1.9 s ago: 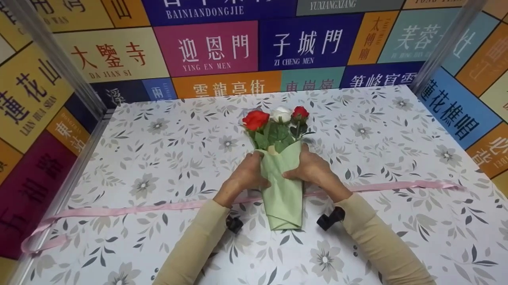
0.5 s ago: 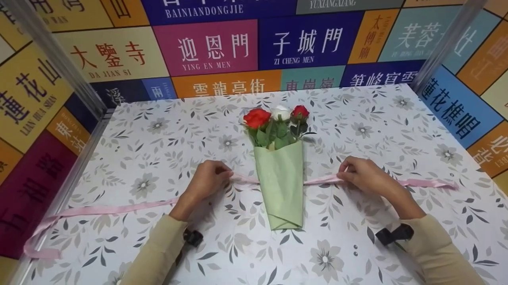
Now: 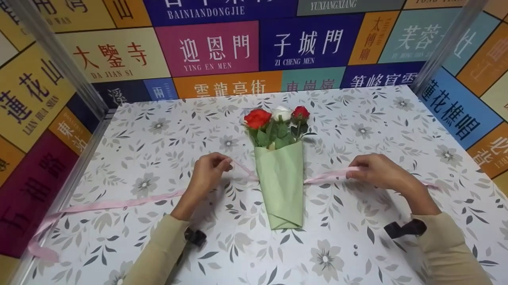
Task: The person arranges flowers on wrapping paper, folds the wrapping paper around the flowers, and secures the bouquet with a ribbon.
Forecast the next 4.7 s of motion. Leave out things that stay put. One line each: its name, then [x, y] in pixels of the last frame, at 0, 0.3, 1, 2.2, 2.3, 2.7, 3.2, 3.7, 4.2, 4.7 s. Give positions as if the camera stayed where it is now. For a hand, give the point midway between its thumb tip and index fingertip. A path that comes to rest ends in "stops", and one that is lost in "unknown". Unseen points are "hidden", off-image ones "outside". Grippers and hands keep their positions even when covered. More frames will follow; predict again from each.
long pink ribbon: [234, 163] [237, 153] [254, 148] [259, 147] [260, 147] [257, 147] [256, 149] [256, 149] [257, 158] [257, 159]
left hand: [237, 157] [242, 148] [261, 143] [266, 142] [266, 142] [263, 141] [259, 140] [257, 142] stops
right hand: [352, 171] [354, 163] [323, 135] [266, 139] [266, 140] [265, 145] [261, 153] [271, 154] [281, 167] [277, 169]

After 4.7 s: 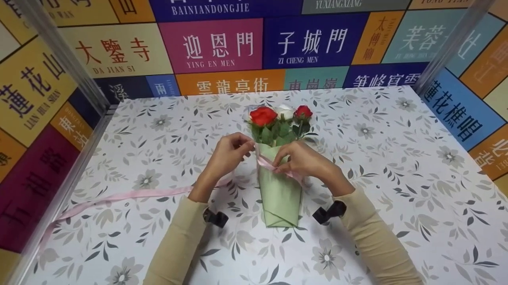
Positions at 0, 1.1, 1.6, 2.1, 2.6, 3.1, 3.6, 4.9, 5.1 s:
rose bouquet wrapped in green paper: [280, 168] [280, 168] [280, 168] [280, 168] [280, 168] [280, 168] [280, 167] [291, 162] [291, 162]
long pink ribbon: [260, 158] [266, 157] [265, 156] [265, 153] [267, 154] [266, 155] [265, 156] [250, 175] [250, 174]
left hand: [259, 141] [261, 143] [260, 144] [261, 144] [260, 144] [260, 145] [256, 146] [213, 171] [214, 171]
right hand: [279, 167] [287, 156] [288, 154] [277, 146] [284, 139] [286, 143] [299, 156] [361, 177] [362, 177]

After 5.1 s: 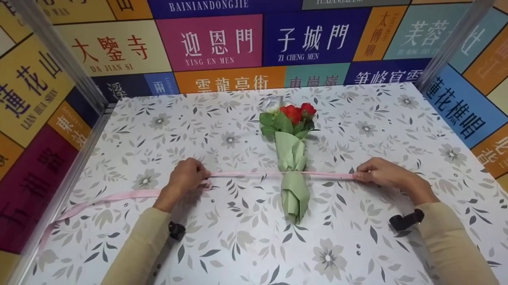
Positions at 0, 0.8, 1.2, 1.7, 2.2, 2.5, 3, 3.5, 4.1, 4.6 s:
long pink ribbon: [250, 174] [249, 175] [252, 176] [252, 176] [267, 173] [268, 173] [269, 171] [267, 176] [276, 163] [277, 163]
left hand: [214, 170] [214, 170] [228, 162] [254, 160] [269, 160] [269, 168] [268, 173] [266, 176] [276, 155] [275, 153]
right hand: [363, 176] [358, 175] [348, 166] [333, 166] [323, 170] [324, 174] [330, 179] stops

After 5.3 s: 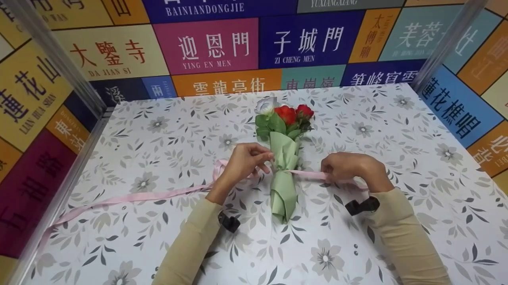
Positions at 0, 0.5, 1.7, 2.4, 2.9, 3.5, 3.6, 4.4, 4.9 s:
left hand: [278, 151] [281, 156] [273, 151] [277, 154] [276, 152] [277, 151] [274, 149] [247, 139] [253, 149]
right hand: [331, 178] [335, 175] [315, 130] [283, 129] [285, 141] [276, 156] [276, 155] [281, 153] [281, 154]

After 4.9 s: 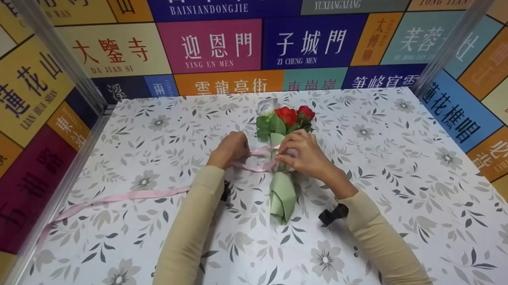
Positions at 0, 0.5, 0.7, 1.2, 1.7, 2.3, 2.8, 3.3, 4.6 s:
long pink ribbon: [265, 166] [260, 167] [260, 167] [267, 170] [275, 167] stops
left hand: [254, 150] [255, 156] [257, 164] [272, 179] [290, 183] [297, 179] [278, 159] stops
right hand: [282, 155] [283, 154] [283, 154] [283, 154] [283, 154] [283, 155] [282, 156] [279, 154] [307, 172]

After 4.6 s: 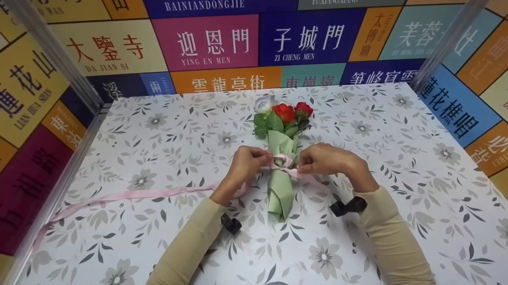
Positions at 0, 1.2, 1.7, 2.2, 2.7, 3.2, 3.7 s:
right hand: [306, 169] [290, 166] [289, 166] [288, 165] [284, 151] [279, 158] [288, 158]

